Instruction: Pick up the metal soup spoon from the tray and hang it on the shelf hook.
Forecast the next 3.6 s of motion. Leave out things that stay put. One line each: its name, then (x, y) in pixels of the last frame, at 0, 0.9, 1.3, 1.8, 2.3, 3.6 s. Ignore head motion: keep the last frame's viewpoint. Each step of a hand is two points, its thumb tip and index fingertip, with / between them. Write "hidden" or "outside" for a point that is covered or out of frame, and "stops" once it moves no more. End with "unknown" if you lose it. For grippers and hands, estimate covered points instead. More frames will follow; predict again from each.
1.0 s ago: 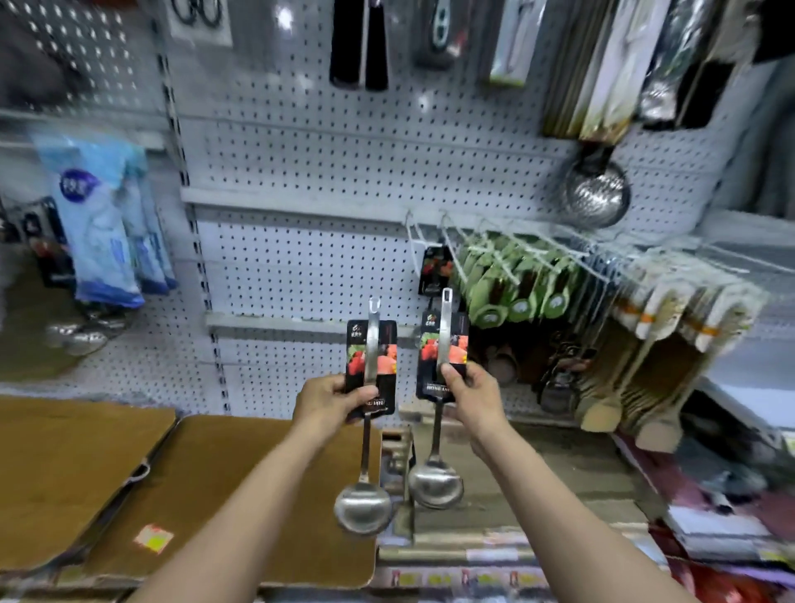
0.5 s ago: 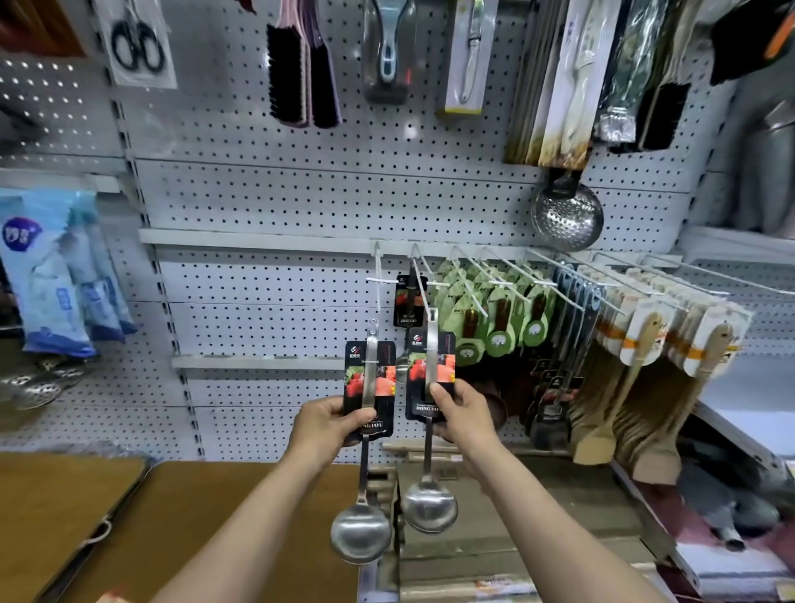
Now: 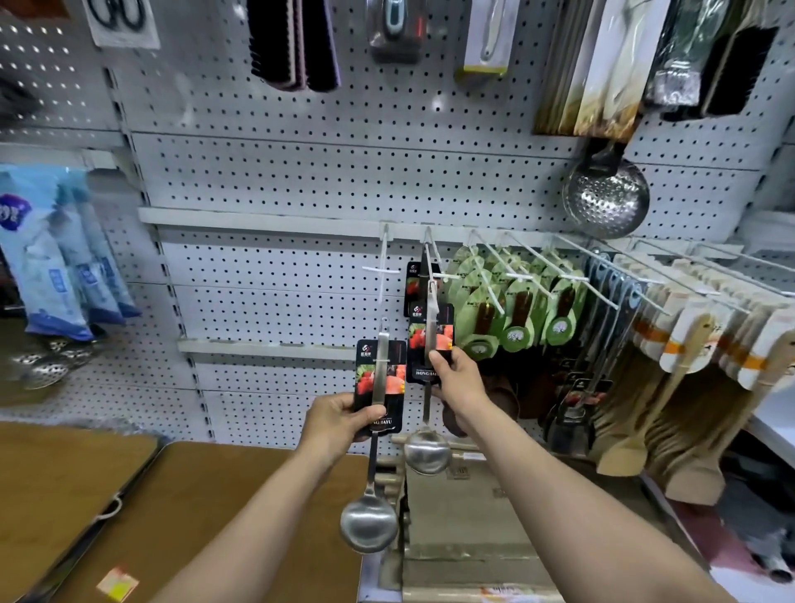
steel soup ladle with black card: (429, 377) (420, 330) (418, 323) (418, 323) (418, 323) hidden
steel soup ladle with black card: (375, 431) (374, 413) (370, 438) (413, 448) (428, 415) (422, 350)
left hand: (383, 411)/(381, 406) (380, 395)/(378, 390) (380, 415)/(377, 408) (420, 439)/(415, 434) (433, 417)/(427, 419) (426, 356)/(423, 355)
right hand: (428, 351)/(431, 348) (420, 321)/(437, 330) (409, 348)/(398, 361) (422, 377)/(422, 380) (429, 351)/(433, 359) (423, 316)/(426, 321)

